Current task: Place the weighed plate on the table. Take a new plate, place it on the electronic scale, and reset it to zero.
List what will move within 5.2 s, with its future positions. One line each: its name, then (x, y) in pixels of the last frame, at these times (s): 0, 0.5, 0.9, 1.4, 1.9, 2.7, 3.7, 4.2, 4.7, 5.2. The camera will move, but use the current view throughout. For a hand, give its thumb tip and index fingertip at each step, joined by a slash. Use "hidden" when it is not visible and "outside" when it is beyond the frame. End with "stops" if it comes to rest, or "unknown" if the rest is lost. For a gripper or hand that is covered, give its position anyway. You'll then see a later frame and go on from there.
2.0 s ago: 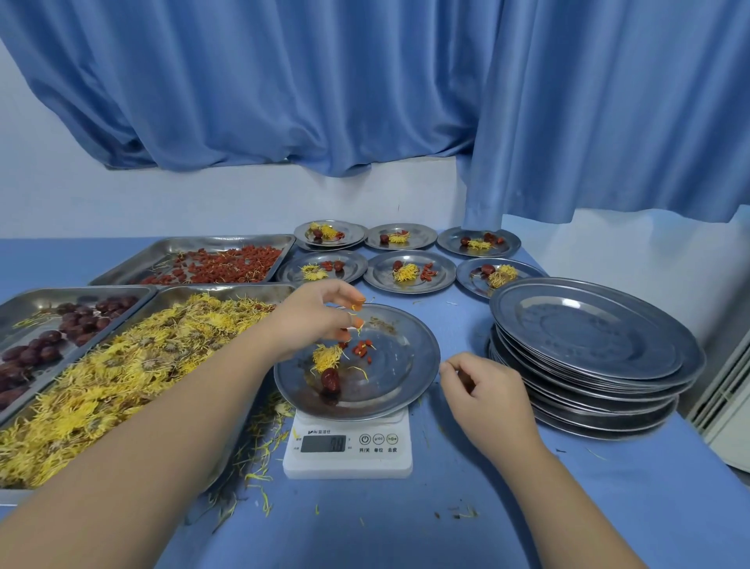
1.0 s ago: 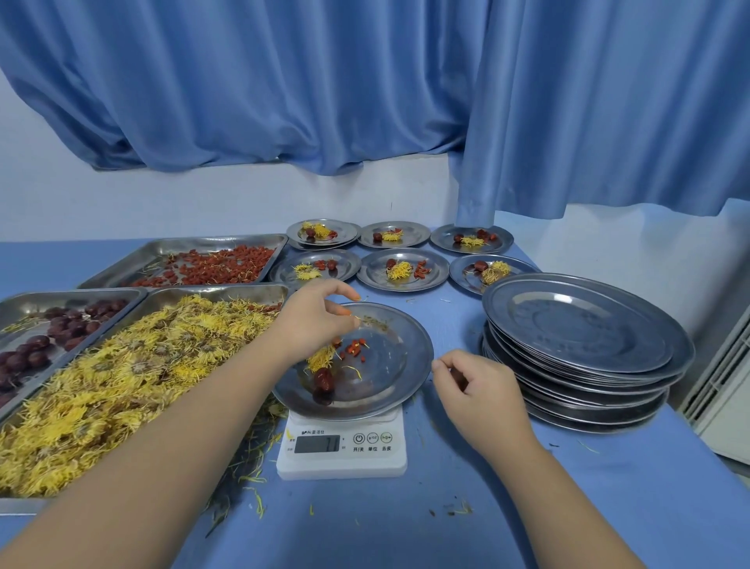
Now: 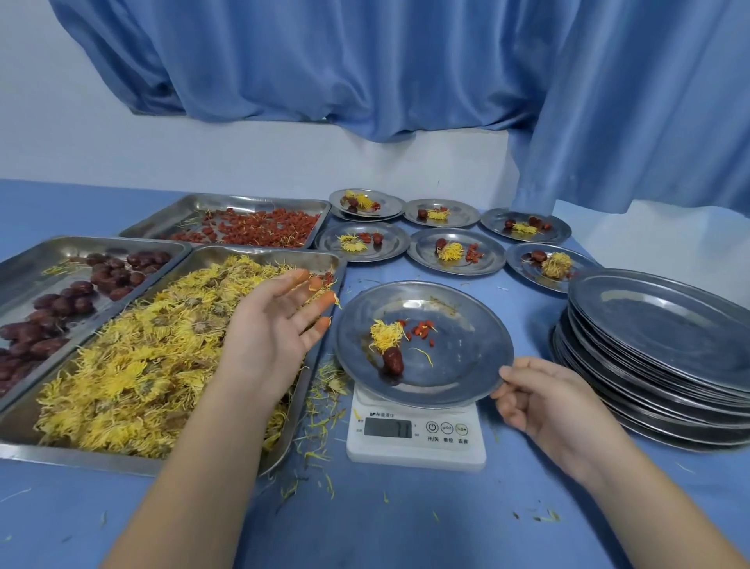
round steel plate: (423, 344) (396, 289) (361, 227) (360, 234) stops
round steel plate: (666, 327) (666, 327) (666, 327) (666, 327) (666, 327) (670, 317) (436, 322) (414, 335) stops
left hand: (295, 279)/(306, 273) (273, 276)/(295, 261) (250, 280)/(281, 258) (247, 280)/(279, 255) (266, 272)/(296, 254) (347, 300)/(368, 297) (299, 288)/(312, 281) (305, 286)/(315, 282) (303, 292)/(314, 287) (305, 294)/(317, 287)
right hand: (497, 372)/(501, 382) (462, 300)/(463, 306) (402, 248)/(397, 244) (389, 256)/(383, 252) (386, 245)/(384, 249) (655, 365)/(644, 355) (472, 362)/(454, 360) (415, 392)/(433, 383) (473, 411)/(473, 424) (461, 435)/(459, 437)

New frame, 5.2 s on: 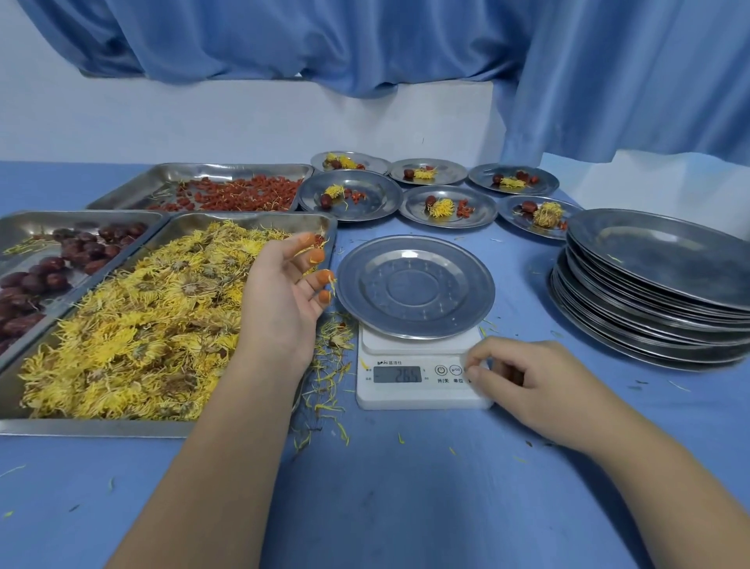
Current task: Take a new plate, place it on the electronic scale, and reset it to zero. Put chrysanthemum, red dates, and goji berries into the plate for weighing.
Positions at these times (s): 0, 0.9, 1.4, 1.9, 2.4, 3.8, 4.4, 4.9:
yellow chrysanthemum flowers: hidden hidden hidden hidden hidden (177, 272) (230, 228) (448, 290)
left hand: (301, 244)/(313, 236) (317, 243)/(332, 237) (338, 244)/(347, 241) (271, 230)/(284, 224) (189, 287)/(209, 266) (191, 278)/(183, 263) (235, 221)/(222, 249) (442, 244)/(408, 265)
right hand: (470, 374)/(468, 376) (469, 368)/(511, 387) (468, 349)/(496, 378) (425, 302)/(471, 325) (432, 312)/(475, 338) (434, 319)/(486, 335) (437, 311)/(490, 335) (456, 292)/(507, 318)

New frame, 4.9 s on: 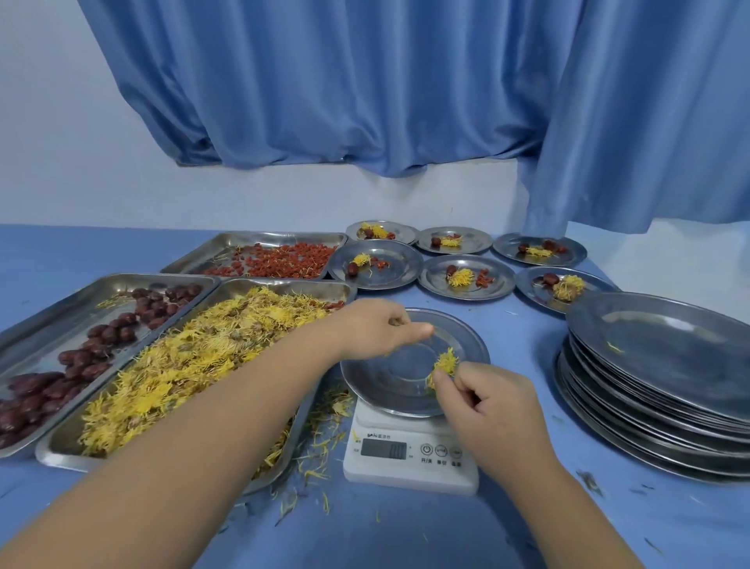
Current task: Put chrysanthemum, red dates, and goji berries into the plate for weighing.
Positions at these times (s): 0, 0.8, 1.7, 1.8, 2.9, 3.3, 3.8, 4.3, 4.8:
yellow chrysanthemum flowers: (443, 367) (412, 358) stops
red date: hidden hidden (104, 347) (110, 330) (401, 380) stops
left hand: (434, 325)/(406, 341) (225, 300)/(236, 305) (108, 355)/(114, 348) (119, 337)/(125, 330) (347, 309)/(350, 311) (269, 261)/(265, 270) (308, 273)/(318, 279) (300, 274)/(315, 282) (293, 273)/(309, 280)
right hand: (437, 375)/(480, 406) (287, 385)/(308, 416) (295, 395)/(298, 419) (304, 389)/(308, 413) (428, 312)/(411, 335) (404, 265)/(402, 280) (439, 264)/(438, 281) (444, 266)/(442, 282) (440, 261)/(442, 279)

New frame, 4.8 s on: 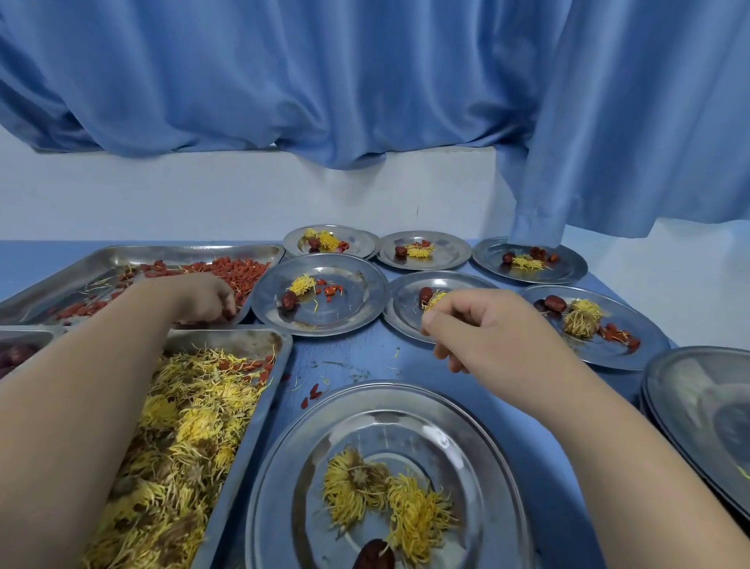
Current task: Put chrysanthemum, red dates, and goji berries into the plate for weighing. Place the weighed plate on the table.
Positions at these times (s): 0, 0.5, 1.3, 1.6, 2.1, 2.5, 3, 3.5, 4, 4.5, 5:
pinch of goji berries: (226, 313) (212, 286) (362, 371) (411, 418) (407, 435) stops
left hand: (201, 311)/(226, 319) (204, 301)/(207, 296) (360, 379)/(366, 367) (413, 421)/(439, 409) (409, 397)/(417, 391) (393, 403)/(429, 393) (390, 392)/(415, 375) (419, 399)/(419, 381) (386, 405)/(411, 384) (285, 394)/(308, 377) (239, 440)/(264, 422)
right hand: (425, 310)/(431, 340) (425, 308)/(429, 336) (466, 318)/(469, 361) (551, 499)/(560, 537) (564, 498)/(573, 531) (560, 492)/(562, 525) (558, 487)/(560, 519) (558, 488)/(564, 525) (540, 492)/(542, 524) (531, 495)/(560, 546) (520, 480)/(583, 551)

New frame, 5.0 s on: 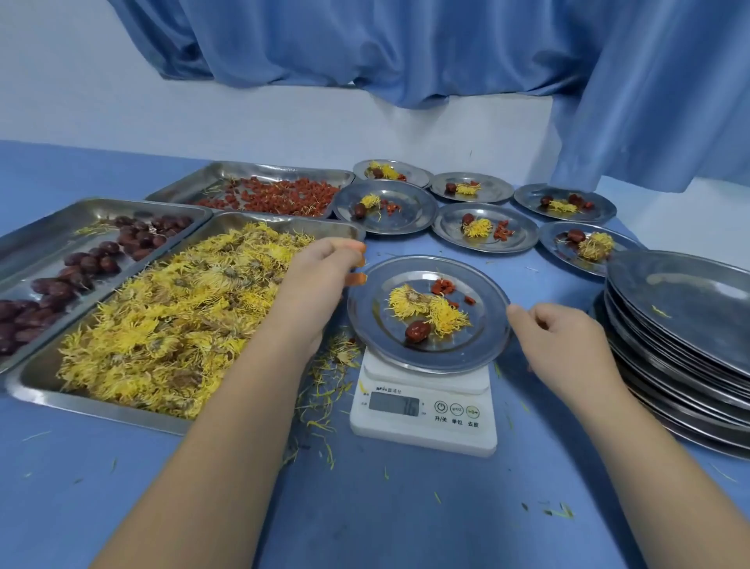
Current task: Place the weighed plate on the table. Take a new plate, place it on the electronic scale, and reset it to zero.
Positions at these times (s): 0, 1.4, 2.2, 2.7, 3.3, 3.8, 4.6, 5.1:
round steel plate: (429, 313) (479, 177) (472, 183) stops
round steel plate: (691, 309) (691, 309) (691, 309) (691, 309) (691, 309) (691, 309) (699, 302) (704, 296)
left hand: (354, 251)/(367, 245) (326, 146)/(357, 148) (296, 149)/(337, 143) (292, 147)/(340, 142) (347, 145)/(401, 143) (392, 234)/(453, 241) (327, 270)/(374, 262) (321, 271)/(362, 262)
right hand: (512, 305)/(543, 344) (509, 202)/(508, 200) (504, 181)/(497, 192) (490, 170)/(489, 182) (486, 170)/(481, 176) (721, 267)/(711, 265) (744, 364)/(706, 354) (719, 347)/(721, 325)

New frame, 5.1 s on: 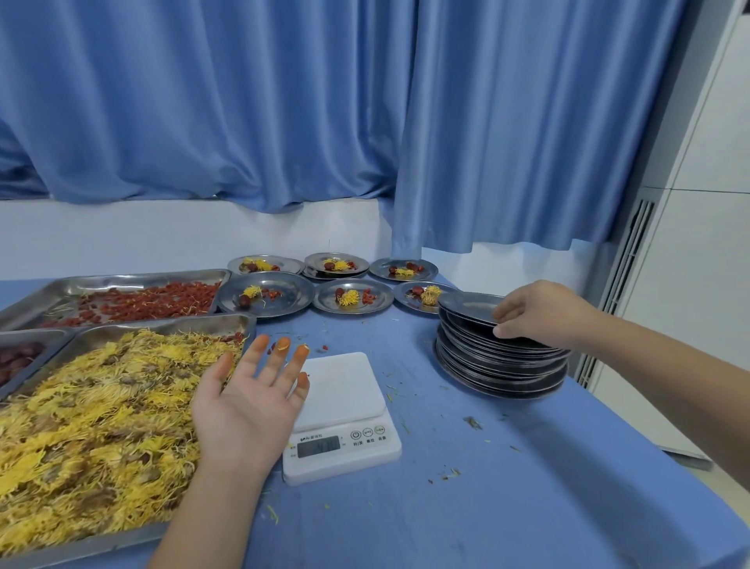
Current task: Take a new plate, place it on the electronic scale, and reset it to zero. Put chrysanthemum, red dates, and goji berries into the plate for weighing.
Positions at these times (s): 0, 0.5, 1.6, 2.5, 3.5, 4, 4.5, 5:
round steel plate: (492, 311) (489, 304) (333, 371) stops
yellow chrysanthemum flower: hidden hidden hidden hidden hidden hidden (123, 372) (182, 344)
left hand: (236, 348)/(269, 334) (237, 347)/(271, 331) (189, 360)/(217, 340) (200, 355)/(228, 341) (256, 352)/(262, 337) (226, 345)/(234, 326) (115, 390)/(134, 367) (183, 337)/(189, 339)
right hand: (494, 333)/(492, 321) (533, 328)/(526, 321) (378, 413)/(373, 408) (373, 440)/(375, 437) (372, 409)/(361, 409) (354, 378)/(350, 377) (350, 390)/(348, 390) (350, 382)/(347, 383)

